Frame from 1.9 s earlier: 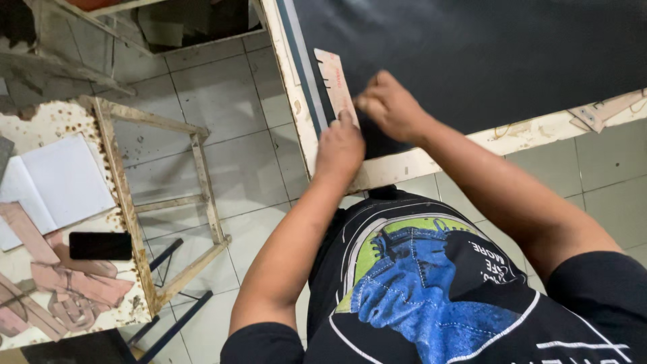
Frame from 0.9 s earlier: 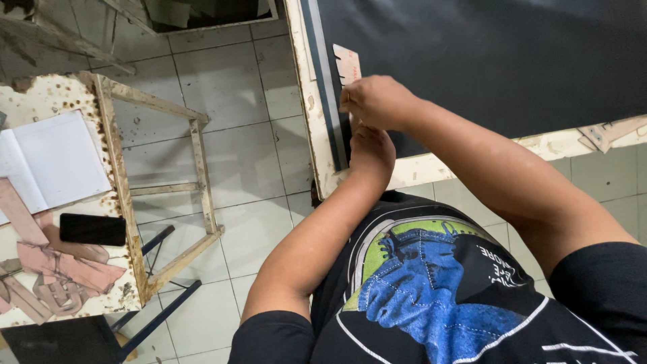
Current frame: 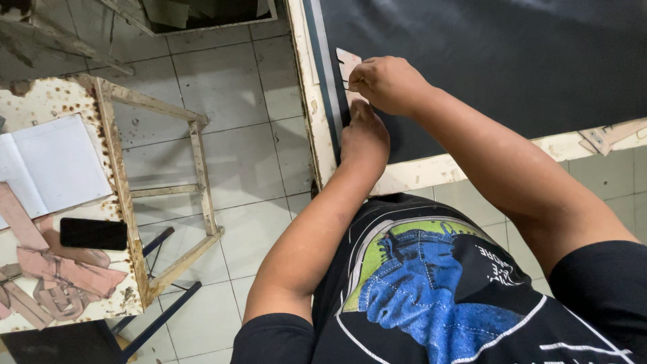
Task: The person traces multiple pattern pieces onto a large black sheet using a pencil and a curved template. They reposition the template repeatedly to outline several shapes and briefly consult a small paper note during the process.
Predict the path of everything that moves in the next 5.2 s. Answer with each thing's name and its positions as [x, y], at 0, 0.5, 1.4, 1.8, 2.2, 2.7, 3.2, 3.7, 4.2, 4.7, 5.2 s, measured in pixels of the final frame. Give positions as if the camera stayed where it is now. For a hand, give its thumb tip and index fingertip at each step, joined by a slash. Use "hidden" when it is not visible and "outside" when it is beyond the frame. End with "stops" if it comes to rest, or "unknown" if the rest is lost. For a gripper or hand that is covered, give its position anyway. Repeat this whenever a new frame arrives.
curved tan cardboard template with notches: [357, 101] [357, 103] [358, 109] [361, 109] [365, 112] [378, 120] [395, 125] [398, 120] [398, 117] [401, 120] [402, 122]
thin yellow pencil: hidden [349, 86] [343, 84] [346, 81] [350, 78] [378, 85] [398, 127] [413, 159] [413, 161] [405, 170] [400, 140]
left hand: [374, 121]/[362, 104] [374, 136]/[366, 118] [373, 140]/[366, 124] [372, 140]/[368, 125] [377, 141]/[372, 131] [384, 137]/[383, 132] [394, 138]/[396, 127] [398, 149]/[396, 123] [397, 147]/[396, 120] [398, 146]/[397, 127] [397, 126]/[397, 129]
right hand: [350, 85]/[351, 84] [348, 88]/[351, 85] [337, 80]/[341, 76] [346, 76]/[346, 75] [343, 71]/[343, 68] [375, 81]/[376, 78] [408, 117]/[407, 115] [417, 164]/[417, 160] [417, 167]/[417, 162] [407, 174]/[403, 169] [402, 142]/[404, 140]

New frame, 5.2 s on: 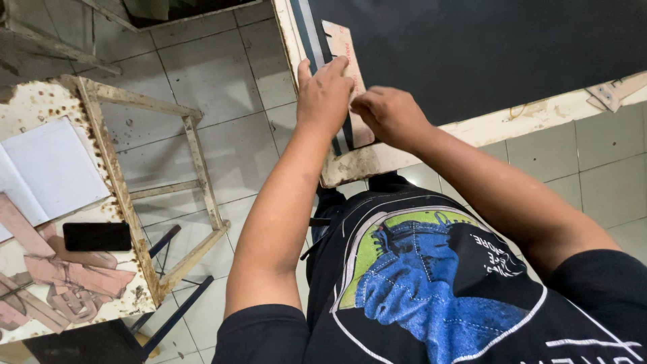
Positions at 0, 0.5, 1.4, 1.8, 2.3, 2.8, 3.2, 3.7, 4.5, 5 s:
curved tan cardboard template with notches: [356, 83] [363, 91] [394, 75] [392, 75] [392, 73] [391, 73] [391, 73] [389, 74] [390, 72] [384, 67]
thin yellow pencil: [353, 107] [401, 106] [423, 95] [417, 100] [418, 104] [417, 104] [416, 105] [415, 105] [414, 104] hidden
left hand: [347, 89]/[348, 93] [356, 121]/[346, 107] [390, 120]/[385, 73] [388, 126]/[383, 75] [390, 123]/[383, 72] [389, 124]/[382, 73] [388, 123]/[382, 72] [388, 124]/[381, 72] [388, 123]/[381, 72] [399, 113]/[382, 85]
right hand: [356, 110]/[358, 107] [399, 115]/[386, 116] [407, 111]/[419, 93] [409, 118]/[409, 98] [411, 124]/[408, 96] [412, 124]/[407, 94] [411, 125]/[407, 95] [411, 128]/[404, 95] [411, 126]/[404, 94] [414, 71]/[416, 69]

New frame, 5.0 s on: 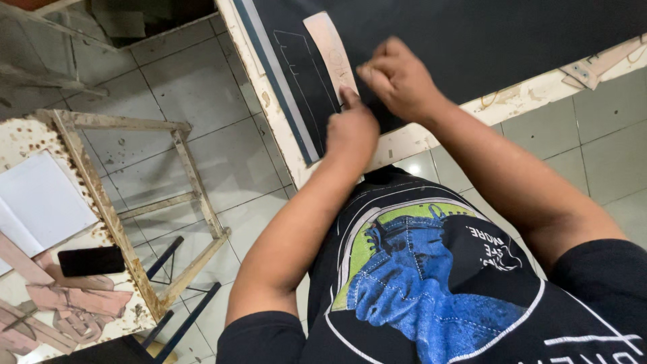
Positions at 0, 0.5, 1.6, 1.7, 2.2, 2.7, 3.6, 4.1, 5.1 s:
curved tan cardboard template with notches: [341, 73] [335, 62] [338, 60] [337, 59] [345, 69] stops
thin yellow pencil: hidden hidden hidden hidden hidden [369, 101] [362, 144] [357, 133] [351, 105]
left hand: [360, 117]/[341, 91] [369, 111]/[359, 105] [357, 103]/[356, 101] [356, 102]/[355, 98] [351, 100]/[346, 78] [354, 109]/[348, 84] [354, 112]/[345, 86] [352, 108]/[347, 84] [340, 80]/[347, 82]
right hand: [362, 77]/[364, 75] [325, 90]/[331, 88] [297, 6]/[299, 1] [298, 5]/[301, 0] outside [373, 105]/[371, 99] [367, 150]/[364, 144] [363, 139]/[360, 134] [353, 109]/[355, 103]

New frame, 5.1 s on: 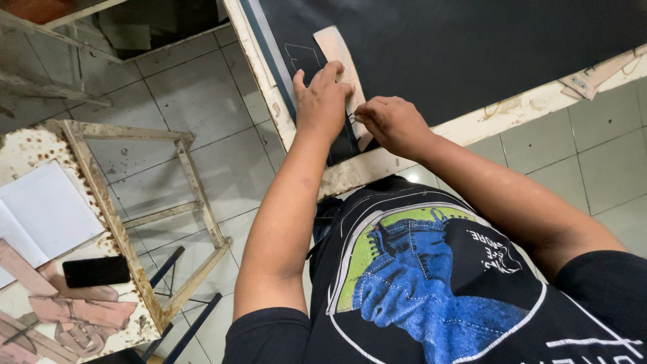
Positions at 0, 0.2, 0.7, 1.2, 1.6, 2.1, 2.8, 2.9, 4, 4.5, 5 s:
curved tan cardboard template with notches: [354, 85] [354, 86] [351, 85] [403, 85] [369, 79] [367, 79] [365, 83] [365, 84] [365, 82] [363, 81] [354, 67]
thin yellow pencil: [357, 116] [356, 112] [381, 83] [394, 89] [405, 94] [395, 98] [392, 101] [392, 102] [390, 100] [377, 62] [349, 90]
left hand: [346, 93]/[352, 94] [347, 92]/[351, 95] [337, 99]/[344, 88] [371, 94]/[377, 83] [367, 115]/[353, 72] [369, 122]/[355, 78] [368, 124]/[354, 81] [368, 124]/[354, 82] [366, 124]/[361, 92] [385, 124]/[370, 97] [384, 128]/[376, 122]
right hand: [359, 120]/[360, 114] [356, 115]/[358, 110] [372, 89]/[378, 96] [413, 72]/[400, 95] [386, 108]/[389, 102] [386, 115]/[385, 93] [385, 117]/[383, 95] [385, 118]/[383, 96] [384, 116]/[383, 94] [383, 65]/[382, 62] [349, 92]/[354, 88]

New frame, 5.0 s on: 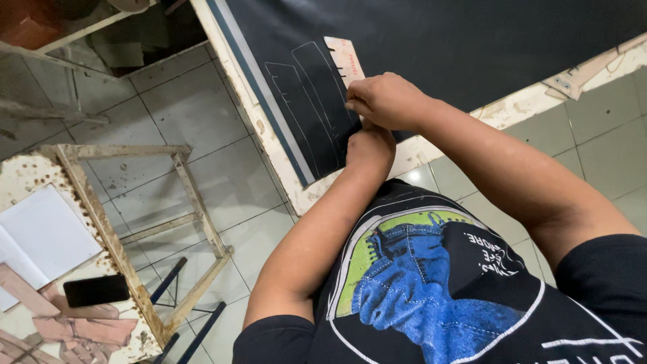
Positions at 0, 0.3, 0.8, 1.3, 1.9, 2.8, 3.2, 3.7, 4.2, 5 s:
curved tan cardboard template with notches: [354, 81] [356, 90] [355, 86] [353, 87] [357, 82] [369, 90] [372, 97] [371, 98] [371, 96] [358, 57]
thin yellow pencil: [349, 104] [341, 70] [339, 62] [329, 48] [325, 28] [393, 101] [409, 148] [401, 157] [390, 155] [400, 82]
left hand: [384, 136]/[376, 131] [380, 125]/[371, 111] [377, 122]/[372, 114] [375, 125]/[371, 116] [377, 123]/[375, 117] [379, 132]/[379, 110] [382, 144]/[378, 112] [376, 138]/[377, 119] [362, 120]/[374, 121] [369, 92]/[352, 87]
right hand: [349, 107]/[354, 102] [340, 66]/[343, 65] [339, 59]/[343, 56] [326, 45]/[330, 42] [318, 22]/[322, 22] [396, 103]/[396, 98] [413, 153]/[413, 147] [402, 164]/[401, 157] [392, 159]/[392, 153] [404, 85]/[386, 88]

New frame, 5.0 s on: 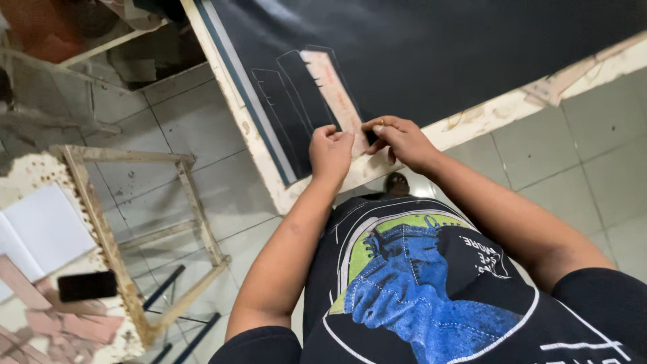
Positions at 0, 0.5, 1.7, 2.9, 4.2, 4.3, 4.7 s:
curved tan cardboard template with notches: [338, 99] [375, 126] [353, 97] [354, 97] [354, 97] [354, 96] [352, 88]
thin yellow pencil: [375, 123] hidden [378, 119] [380, 118] [379, 118] [379, 118] [352, 96]
left hand: [348, 130]/[334, 124] [353, 121]/[355, 110] [357, 139]/[342, 98] [358, 141]/[345, 101] [358, 141]/[359, 117] [360, 136]/[363, 122] [380, 135]/[359, 109]
right hand: [377, 127]/[363, 128] [398, 131]/[388, 135] [377, 139]/[367, 113] [378, 141]/[370, 113] [378, 141]/[370, 114] [379, 139]/[371, 115] [355, 98]/[355, 96]

